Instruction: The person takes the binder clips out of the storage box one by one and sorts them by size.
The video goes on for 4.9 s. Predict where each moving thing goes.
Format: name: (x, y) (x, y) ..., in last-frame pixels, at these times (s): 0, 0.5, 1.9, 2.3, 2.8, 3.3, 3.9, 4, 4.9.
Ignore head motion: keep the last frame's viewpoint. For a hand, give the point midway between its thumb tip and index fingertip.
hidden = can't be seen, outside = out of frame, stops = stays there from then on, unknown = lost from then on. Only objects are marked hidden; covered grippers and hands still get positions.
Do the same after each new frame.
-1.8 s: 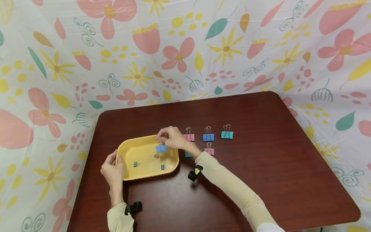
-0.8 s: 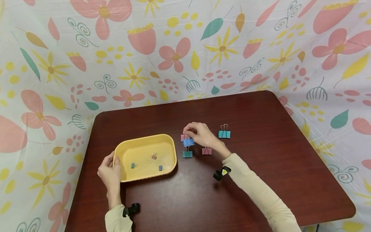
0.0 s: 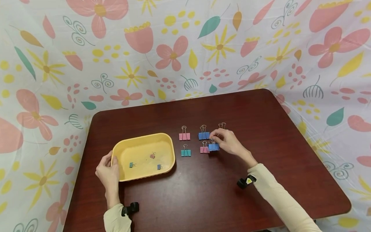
medium blue binder clip: (214, 147) (223, 148) stops
right hand: (217, 138) (228, 139) (168, 129) (159, 140) (158, 158) (166, 168) (165, 171) (164, 171) (165, 163)

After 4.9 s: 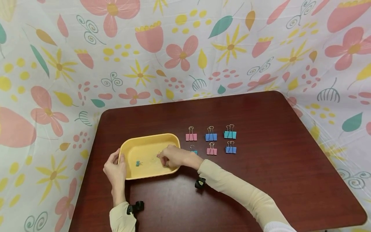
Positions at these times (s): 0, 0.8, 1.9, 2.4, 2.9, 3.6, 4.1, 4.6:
small blue binder clip: hidden (180, 148) (195, 169) stops
right hand: (171, 163) (185, 147) (199, 166) (195, 164) (179, 147) (161, 152) (160, 158) (164, 158)

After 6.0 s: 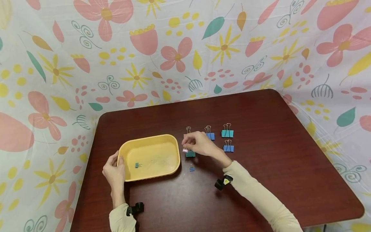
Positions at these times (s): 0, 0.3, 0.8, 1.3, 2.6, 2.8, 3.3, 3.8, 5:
small pink binder clip: (185, 150) (196, 153) (207, 163) (209, 165) hidden hidden (210, 165) stops
small teal binder clip: (137, 165) (137, 165) (137, 165) (137, 165) (137, 165) (137, 165) (137, 165) (136, 169) (165, 150)
right hand: (189, 146) (201, 149) (213, 159) (214, 162) (165, 149) (158, 150) (142, 162) (144, 171) (170, 149)

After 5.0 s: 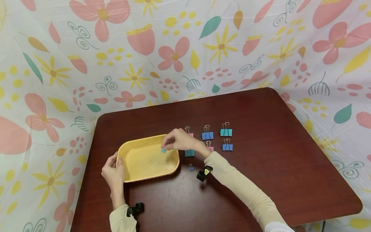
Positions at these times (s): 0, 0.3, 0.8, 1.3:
small teal binder clip: (163, 150) (171, 150) (188, 152) (213, 158)
right hand: (169, 149) (177, 146) (193, 150) (217, 154)

